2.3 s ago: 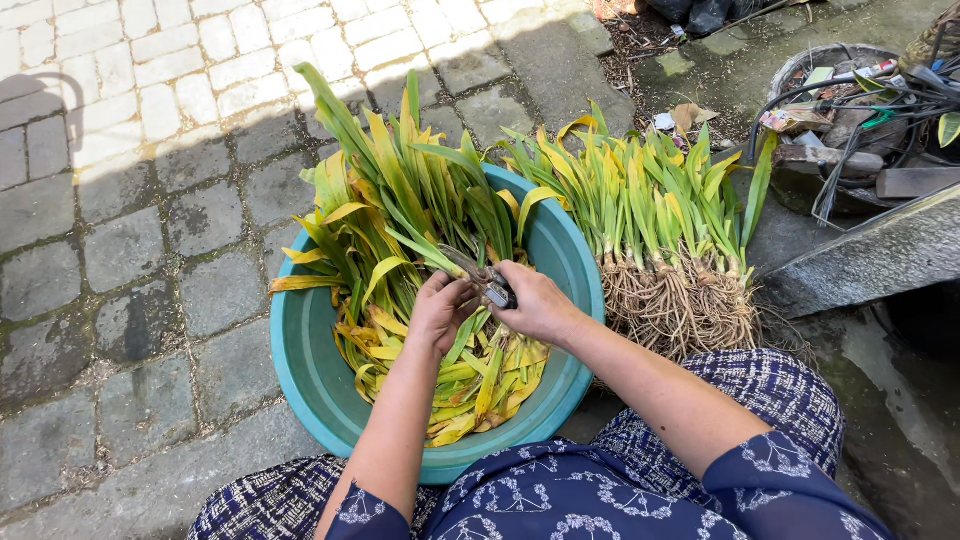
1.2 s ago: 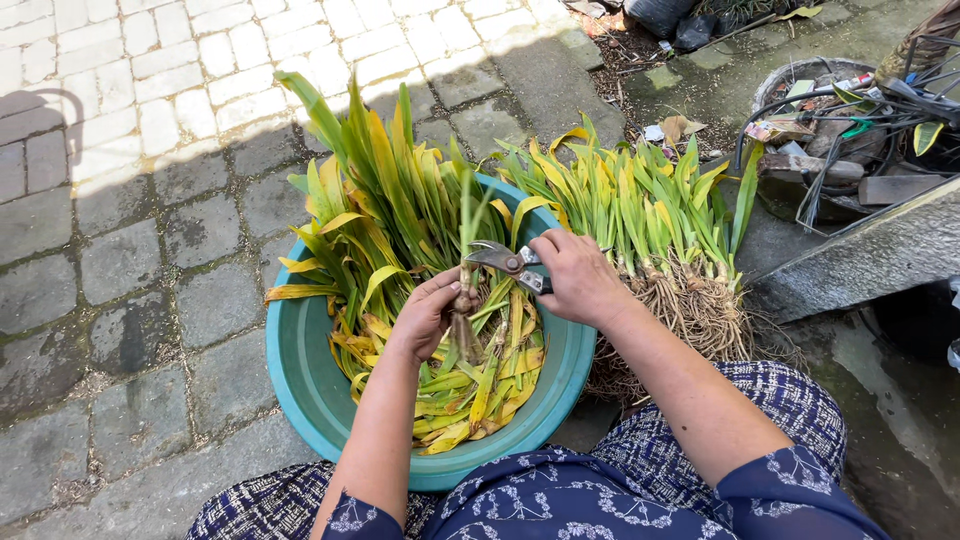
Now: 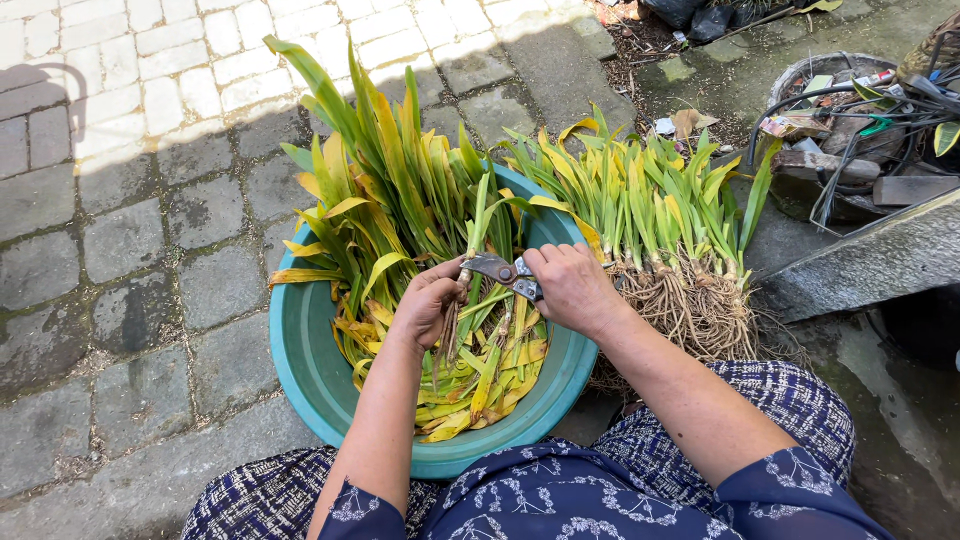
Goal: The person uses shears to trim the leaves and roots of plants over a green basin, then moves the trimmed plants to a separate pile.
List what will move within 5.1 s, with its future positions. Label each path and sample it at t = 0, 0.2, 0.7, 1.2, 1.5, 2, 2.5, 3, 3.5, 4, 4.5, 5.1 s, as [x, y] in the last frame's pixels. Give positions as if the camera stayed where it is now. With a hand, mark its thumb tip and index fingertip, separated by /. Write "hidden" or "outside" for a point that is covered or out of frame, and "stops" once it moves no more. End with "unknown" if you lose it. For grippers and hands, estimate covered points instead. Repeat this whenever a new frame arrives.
metal pruning shears: [514, 276] [514, 278] [533, 298] [552, 297] [522, 273] [578, 232] [688, 238] [681, 227] [603, 238] [568, 216] [541, 244] [546, 232]
green leafy plant with roots: [470, 258] [469, 260] [497, 263] [452, 264] [477, 259] [547, 189] hidden hidden hidden hidden hidden hidden
long-leaved green plant with roots: hidden hidden hidden hidden hidden hidden hidden [500, 303] [493, 216] [472, 220] [430, 251] [437, 227]
left hand: [460, 293]/[469, 258] [459, 299]/[467, 264] [463, 312]/[480, 285] [456, 302]/[454, 270] [490, 294]/[479, 279] [478, 261]/[473, 250] [512, 323]/[509, 320] [522, 323]/[520, 320] [512, 265]/[514, 247] [485, 286]/[487, 271] [454, 319]/[446, 304] [443, 288]/[445, 258]
right hand: [539, 291]/[536, 267] [539, 290]/[537, 271] [557, 312]/[548, 297] [572, 327]/[575, 302] [516, 307]/[522, 279] [561, 257]/[567, 226] [684, 270]/[703, 259] [672, 258]/[693, 235] [601, 274]/[611, 239] [573, 252]/[577, 210] [554, 277]/[553, 239] [558, 266]/[558, 227]

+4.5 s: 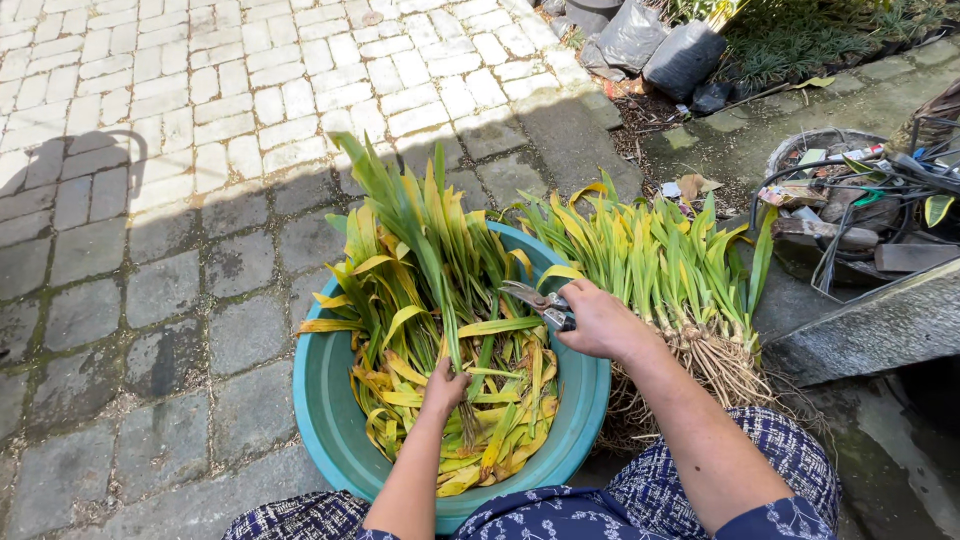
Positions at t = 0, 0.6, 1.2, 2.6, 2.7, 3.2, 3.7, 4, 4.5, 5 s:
metal pruning shears: [549, 307] [554, 297] [534, 317] [541, 296] [539, 301] [535, 323] [530, 336] [530, 342] [527, 340] [532, 334]
long-leaved green plant with roots: [446, 307] [453, 288] [429, 291] [466, 296] [466, 300] [465, 303] [462, 307] [458, 302] [474, 306] [443, 297]
left hand: [466, 374]/[459, 359] [457, 346]/[459, 316] [438, 327]/[439, 322] [444, 325]/[462, 345] [448, 327]/[457, 345] [452, 328]/[462, 330] [470, 331]/[461, 313] [456, 324]/[452, 310] [475, 331]/[469, 317] [440, 336]/[436, 320]
right hand: [561, 339]/[560, 303] [565, 329]/[565, 292] [549, 343]/[546, 308] [561, 325]/[549, 275] [557, 328]/[543, 280] [553, 350]/[540, 315] [523, 356]/[520, 333] [516, 357]/[513, 351] [506, 350]/[506, 348] [512, 348]/[518, 347]

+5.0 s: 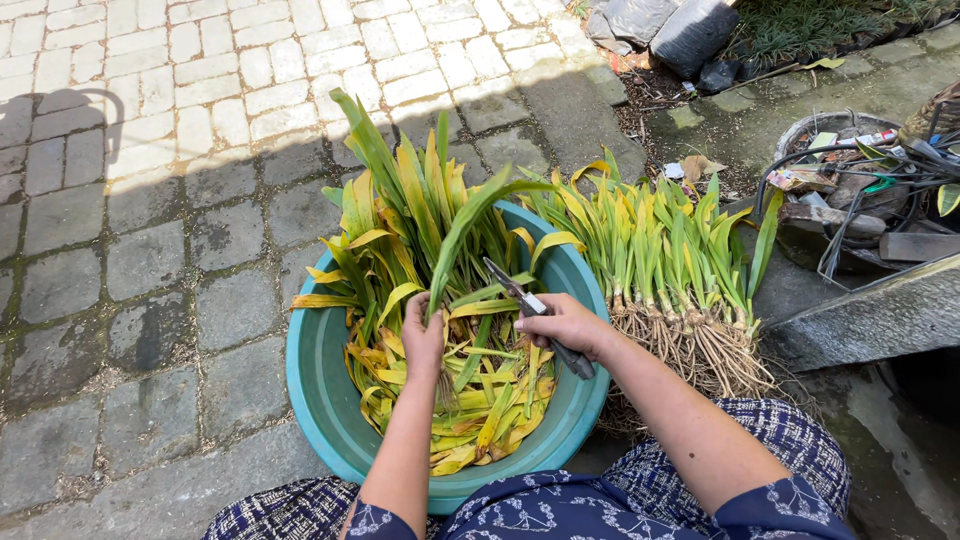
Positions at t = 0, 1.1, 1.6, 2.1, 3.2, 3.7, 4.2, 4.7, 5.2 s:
metal pruning shears: [537, 314] [695, 235] [685, 302] [638, 283] [580, 294] [560, 306] [549, 310] [534, 333] [536, 339]
long-leaved green plant with roots: [442, 273] [672, 180] hidden hidden hidden hidden hidden hidden hidden
slender yellow-green plant with roots: hidden hidden hidden [514, 307] [498, 316] [487, 290] [487, 300] [485, 306] [488, 311]
left hand: [438, 313]/[435, 297] [433, 292]/[434, 281] [452, 330]/[449, 316] [495, 347]/[507, 319] [502, 309]/[494, 307] [483, 313]/[498, 302] [477, 328]/[496, 322] [475, 330]/[483, 327] [475, 334]/[483, 330]
right hand: [516, 328]/[522, 326] [666, 247]/[684, 225] [682, 327]/[703, 318] [640, 308]/[648, 274] [594, 323]/[589, 291] [580, 333]/[573, 299] [568, 336]/[560, 295] [558, 356]/[548, 328] [562, 360]/[556, 344]

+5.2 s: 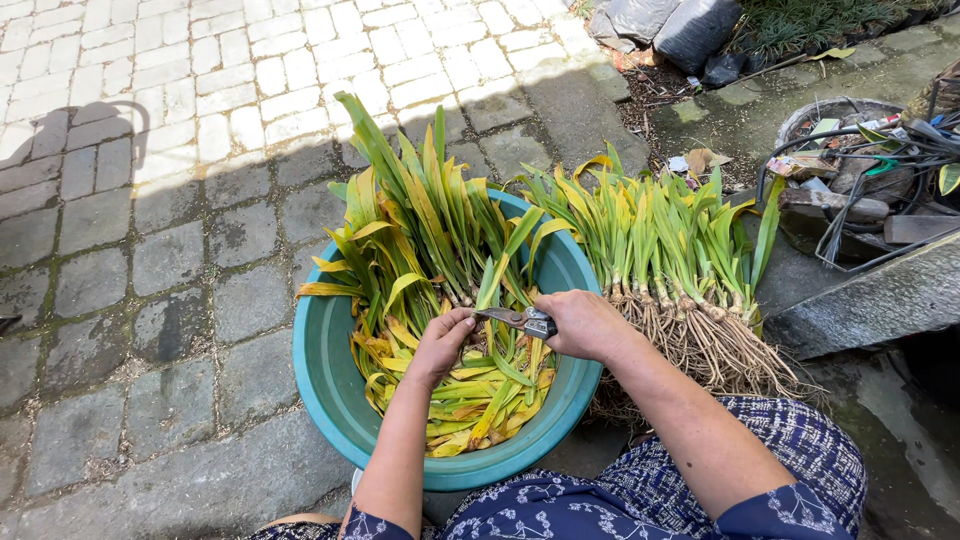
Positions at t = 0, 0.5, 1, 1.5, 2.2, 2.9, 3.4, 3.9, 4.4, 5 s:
metal pruning shears: [530, 321] [542, 334] [546, 318] [527, 317] [517, 340] [519, 312] [565, 279] [718, 228] [697, 276] [685, 253]
slender yellow-green plant with roots: [486, 297] [507, 311] [464, 291] [485, 295] [500, 307] [454, 291] [533, 258] [697, 197] hidden hidden
left hand: [474, 319]/[482, 316] [489, 335]/[495, 338] [469, 341]/[463, 334] [479, 341]/[469, 337] [471, 341]/[467, 339] [472, 312]/[462, 312] [552, 279]/[547, 272] [468, 278]/[468, 273] [500, 296]/[500, 291] [524, 307]/[524, 305]
right hand: [555, 340]/[549, 325] [570, 350]/[564, 337] [565, 348]/[566, 325] [550, 342]/[547, 311] [540, 359]/[540, 342] [523, 350]/[526, 325] [560, 301]/[565, 274] [707, 249]/[725, 232] [696, 303]/[720, 293] [679, 277]/[698, 251]

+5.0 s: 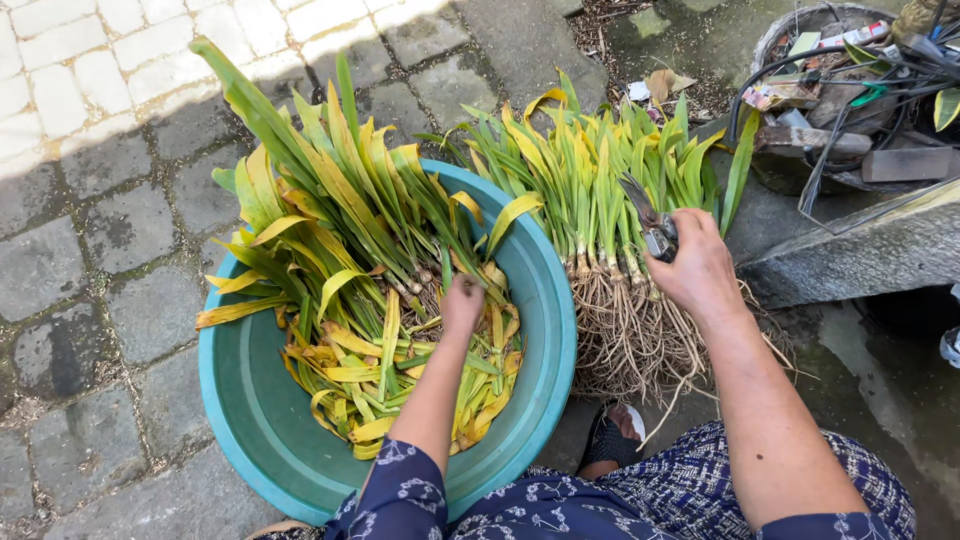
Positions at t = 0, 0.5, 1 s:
metal pruning shears: [655, 229] [624, 226] [614, 239]
left hand: [478, 290]/[478, 285] [528, 282]/[522, 287] [414, 293]/[408, 290]
right hand: [650, 260]/[670, 226] [618, 252]/[637, 218] [608, 263]/[623, 228]

